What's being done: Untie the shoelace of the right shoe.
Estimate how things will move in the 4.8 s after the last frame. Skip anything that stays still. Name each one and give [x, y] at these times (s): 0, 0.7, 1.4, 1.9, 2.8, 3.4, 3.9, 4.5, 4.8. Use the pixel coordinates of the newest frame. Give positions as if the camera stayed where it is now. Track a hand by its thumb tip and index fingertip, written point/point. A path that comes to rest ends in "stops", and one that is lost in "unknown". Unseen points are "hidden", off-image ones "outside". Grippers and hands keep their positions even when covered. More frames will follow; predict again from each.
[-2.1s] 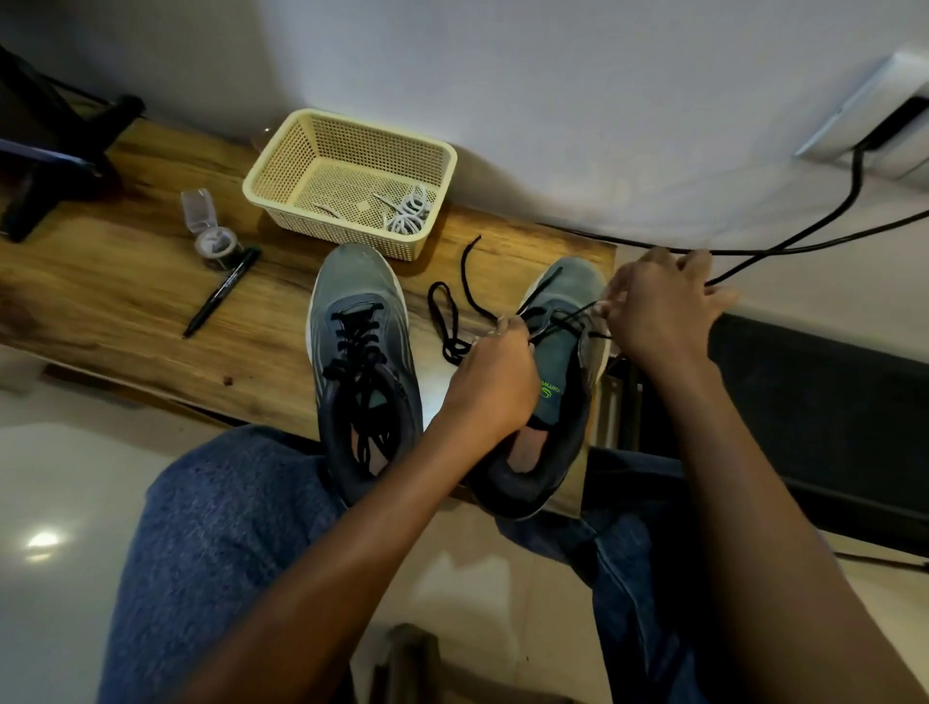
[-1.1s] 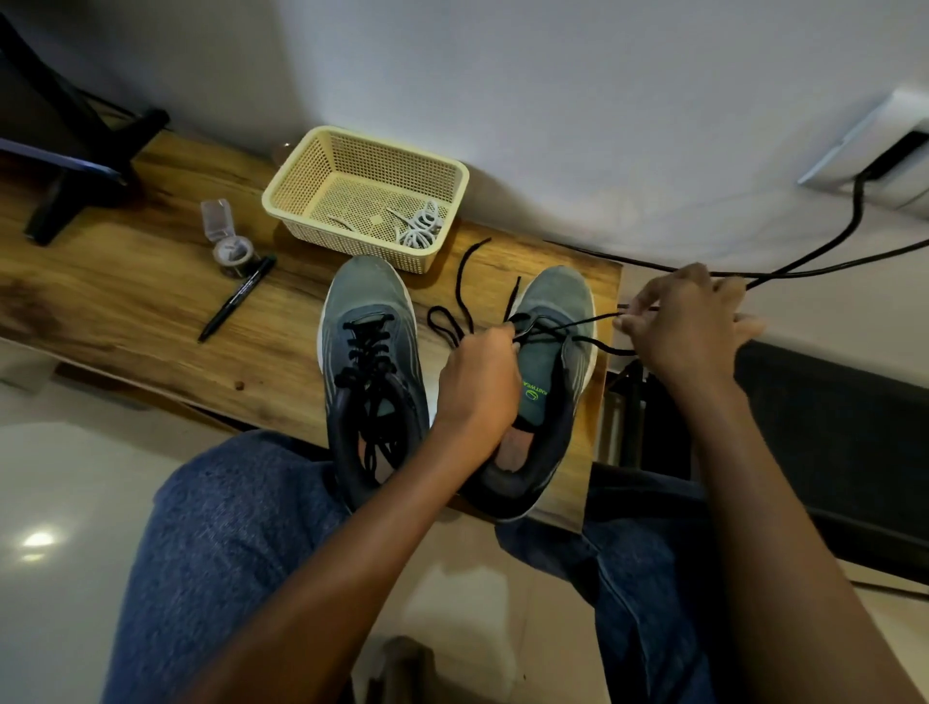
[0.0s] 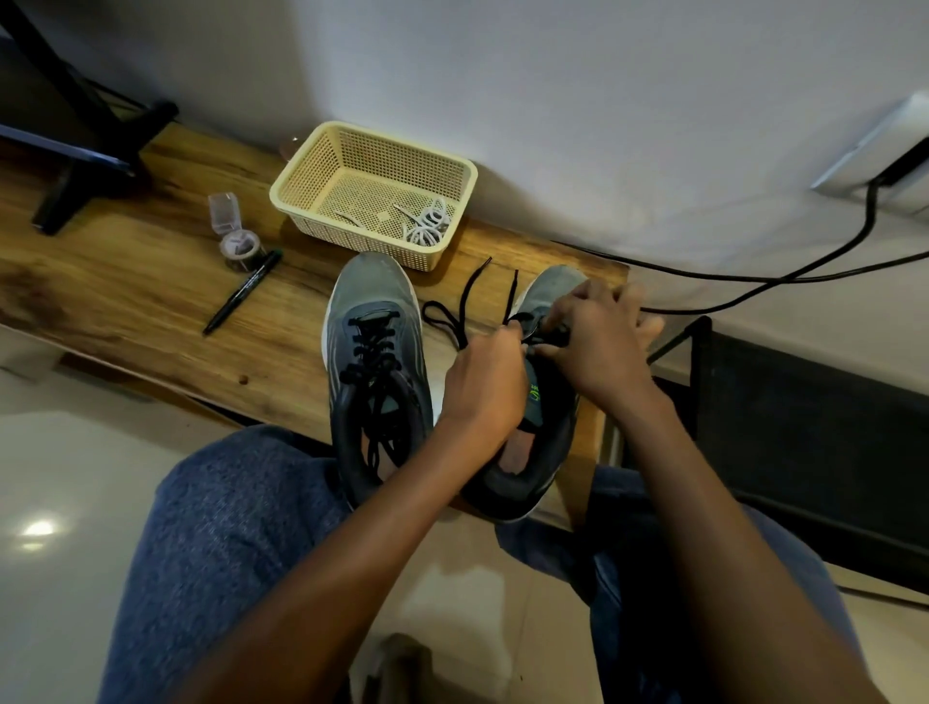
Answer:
grey sneaker: [540, 395] [536, 394] [534, 395] [534, 390] [529, 390] [520, 381] [520, 376] [512, 405] [511, 402]
black shoelace: [531, 334] [525, 332] [525, 328] [539, 325] [547, 319] [557, 328] [525, 308] [521, 336] [515, 332]
left hand: [516, 346]/[523, 335] [513, 341]/[518, 334] [511, 337]/[516, 335] [513, 331]/[517, 335] [505, 333]/[509, 341] [488, 327]/[496, 327] [504, 341]/[498, 271] [506, 337]/[500, 309] [486, 306]/[478, 306]
right hand: [534, 339]/[545, 323] [523, 341]/[535, 325] [524, 343]/[537, 318] [573, 315]/[571, 311] [570, 318]/[581, 303] [617, 312]/[623, 311] [549, 297]/[565, 281] [505, 360]/[524, 319] [520, 353]/[542, 314]

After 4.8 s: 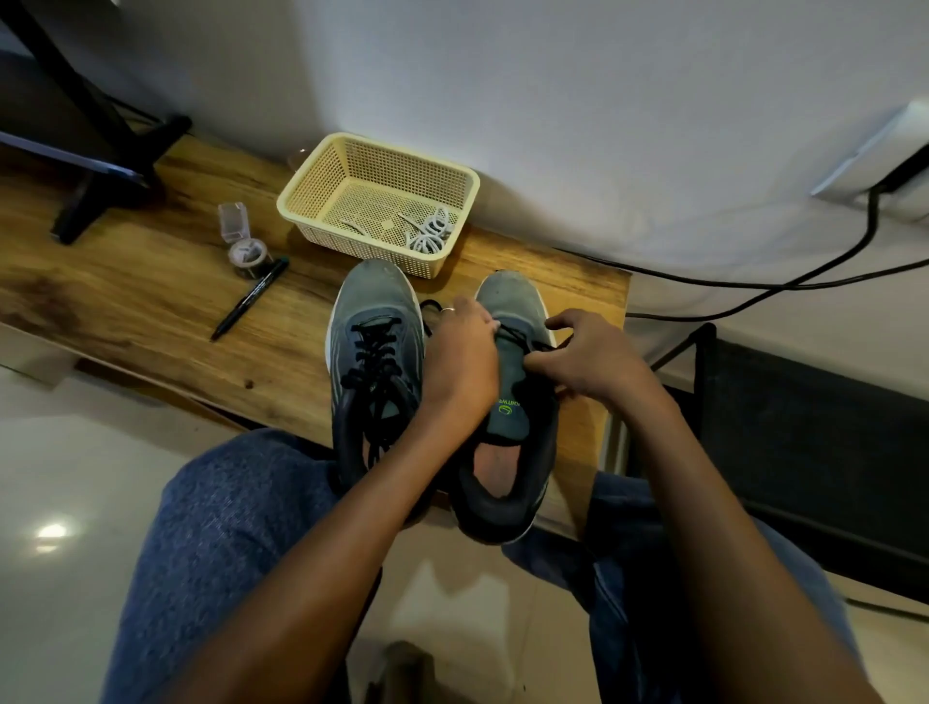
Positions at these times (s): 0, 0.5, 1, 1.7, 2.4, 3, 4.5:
grey sneaker: [511, 406] [518, 410] [520, 397] [520, 401] [521, 398] [522, 395] [523, 390]
black shoelace: [514, 337] [529, 341] [528, 326] [534, 335] [533, 332] [523, 324] [521, 309]
left hand: [485, 312]/[478, 311] [526, 349]/[532, 319] [503, 303]/[500, 304] [524, 325]/[519, 323] [521, 344]/[528, 332] [496, 295]/[483, 256] [492, 290]/[492, 285]
right hand: [519, 358]/[542, 319] [516, 359]/[536, 316] [528, 348]/[543, 310] [532, 352]/[538, 311] [541, 352]/[535, 328] [544, 347]/[544, 320] [554, 346]/[543, 321]

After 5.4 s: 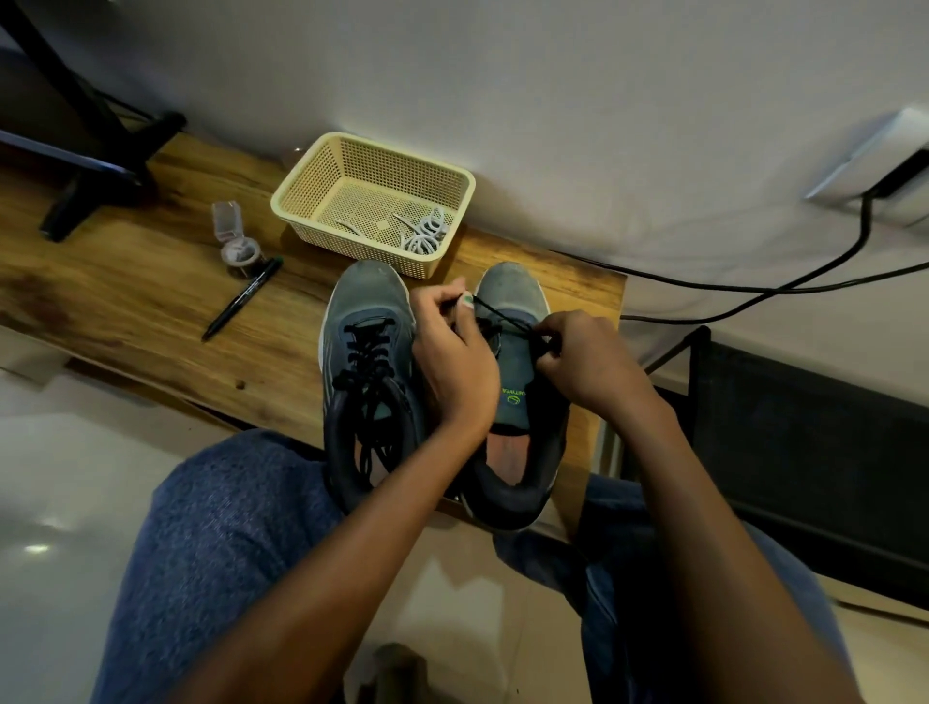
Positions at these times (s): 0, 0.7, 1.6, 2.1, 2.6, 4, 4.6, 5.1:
black shoelace: [502, 316] [522, 331] [534, 335] [514, 319] [527, 326] [516, 331] [520, 316] [506, 316]
left hand: [462, 296]/[461, 286] [508, 330]/[504, 325] [529, 342]/[525, 322] [470, 304]/[471, 300] [534, 344]/[527, 332] [486, 314]/[481, 314] [523, 337]/[490, 287] [503, 337]/[493, 292]
right hand: [543, 353]/[532, 325] [540, 351]/[545, 315] [548, 358]/[541, 340] [548, 352]/[543, 316] [540, 356]/[542, 312] [540, 358]/[565, 318] [545, 328]/[534, 300] [522, 313]/[522, 318]

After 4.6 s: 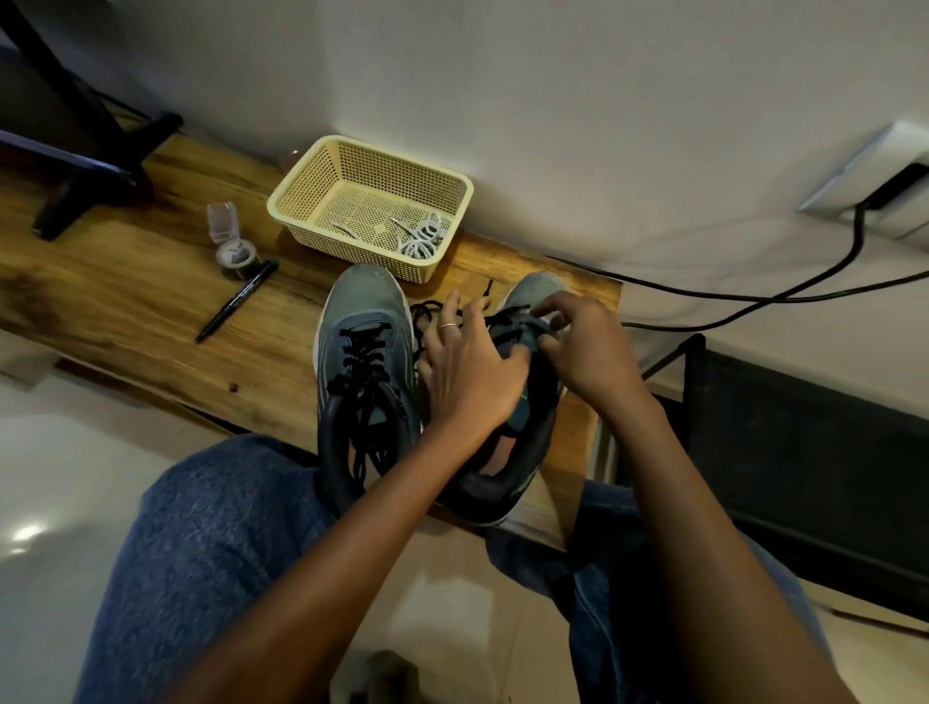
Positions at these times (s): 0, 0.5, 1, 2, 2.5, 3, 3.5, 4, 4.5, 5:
grey sneaker: [525, 406] [516, 404] [510, 402] stops
black shoelace: [515, 322] [501, 322] [492, 328] [509, 322] [493, 322] [497, 320] [496, 317] [497, 318] [503, 319] [496, 316]
left hand: [519, 343]/[486, 292] [499, 342]/[489, 298] [476, 333]/[471, 301] [495, 353]/[491, 302] [483, 346]/[486, 312] [486, 354]/[491, 319] [477, 347]/[485, 313] [479, 355]/[491, 317] stops
right hand: [540, 334]/[530, 306] [518, 318]/[517, 324] [510, 357]/[518, 350] [519, 337]/[530, 330] [502, 388]/[500, 384] [505, 341]/[516, 339] [516, 364]/[514, 359] [510, 338]/[517, 336] [535, 348]/[530, 355] [504, 347]/[501, 352]

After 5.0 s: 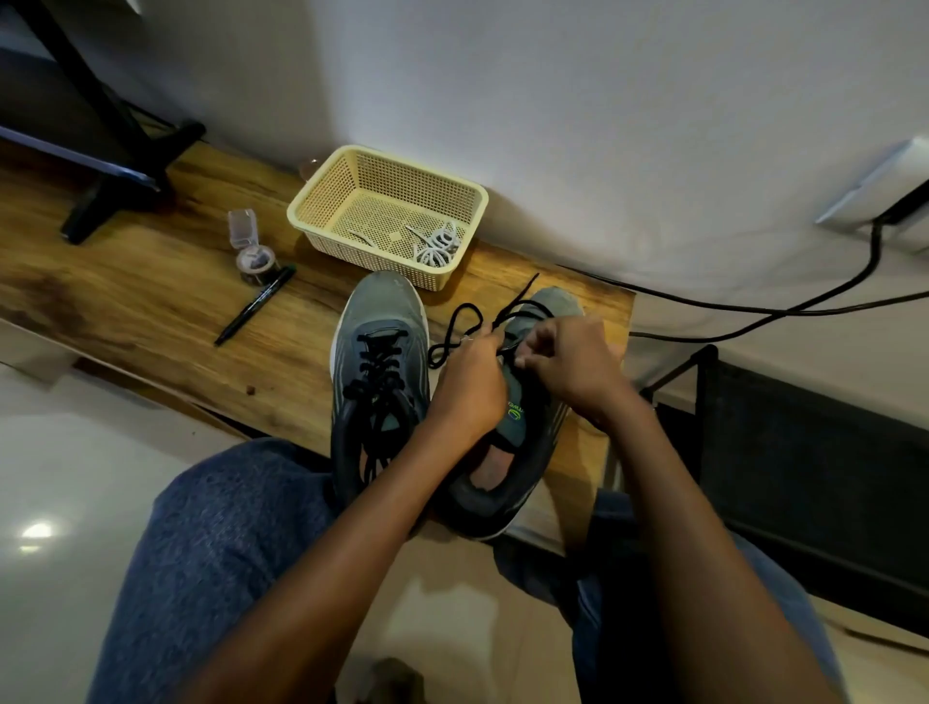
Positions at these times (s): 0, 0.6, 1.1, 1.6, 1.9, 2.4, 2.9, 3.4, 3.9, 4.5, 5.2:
grey sneaker: [520, 415] [520, 417] [517, 422] [518, 417] [513, 430] [519, 410] [516, 409] [512, 415] [517, 421] [506, 430] [505, 450]
black shoelace: [511, 325] [506, 325] [507, 330] [506, 323] [511, 321] [556, 331] [559, 327] [557, 321] [564, 294] [527, 307] [549, 253]
left hand: [487, 365]/[503, 329] [494, 363]/[506, 325] [495, 365]/[498, 321] [490, 361]/[502, 323] [492, 360]/[497, 321] [510, 346]/[511, 346] [516, 338]/[482, 306] [512, 340]/[515, 347] [539, 353]/[538, 357] [513, 247]/[535, 267] [516, 393]/[558, 376]
right hand: [519, 356]/[516, 361] [511, 347]/[530, 349] [513, 404]/[511, 404] [524, 354]/[525, 368] [510, 422]/[506, 425] [608, 289]/[602, 283] [562, 360]/[572, 319] [557, 341]/[570, 332] [576, 229]/[567, 217] [501, 335]/[489, 314] [605, 157]/[631, 124]

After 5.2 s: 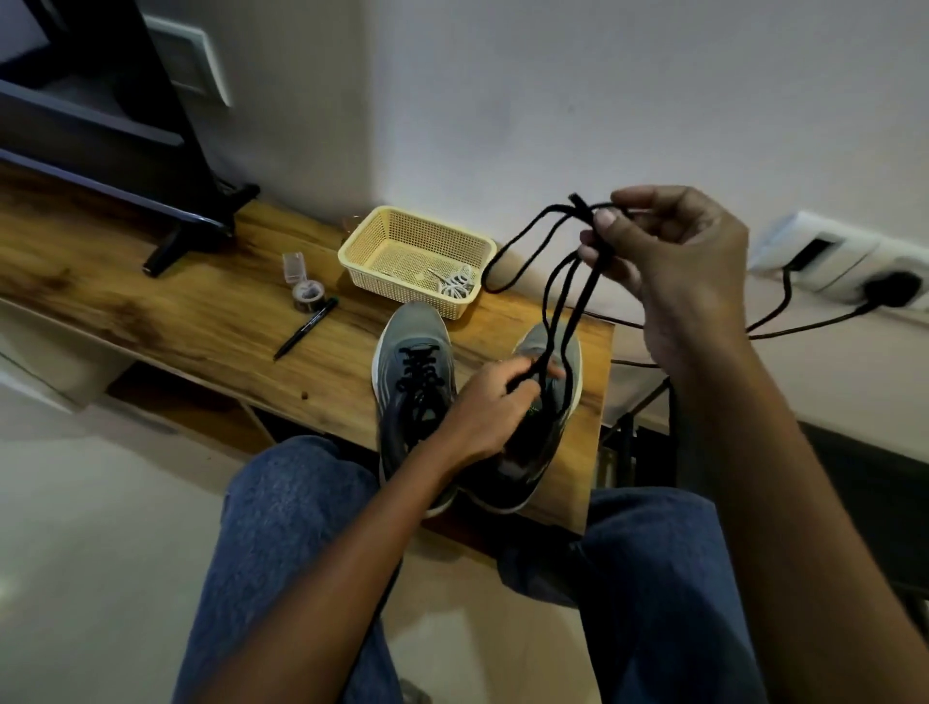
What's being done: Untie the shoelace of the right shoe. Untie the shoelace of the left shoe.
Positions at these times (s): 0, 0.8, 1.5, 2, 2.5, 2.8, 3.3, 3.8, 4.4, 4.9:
grey sneaker: [530, 424] [528, 395] [534, 414] [470, 410] [444, 393] [429, 383] stops
grey sneaker: [415, 399] [418, 413] [417, 392] [391, 363] [424, 355] [538, 356] [536, 387] [538, 392] [538, 382] [538, 382]
black shoelace: [563, 276] [397, 376] stops
black shoelace: [420, 383] [420, 383] [420, 383] [420, 383] [420, 383] [420, 383] [420, 383] [542, 379] [551, 357] [551, 347]
left hand: [538, 379]/[567, 368] [468, 359]/[469, 357] [450, 443]/[426, 431] [417, 433]/[398, 440] [453, 425]/[433, 442] [568, 416]/[541, 412] [563, 458]/[536, 432] [544, 383]/[541, 339] [537, 346]/[541, 347] [469, 254]/[473, 254]
right hand: [602, 215]/[616, 198] [476, 423]/[502, 420] [500, 488]/[503, 450] [444, 517]/[437, 487] [423, 495]/[425, 403] [587, 385]/[582, 367] [567, 391]/[556, 385] [547, 388]/[547, 366] [567, 345]/[574, 337] [642, 277]/[656, 268]

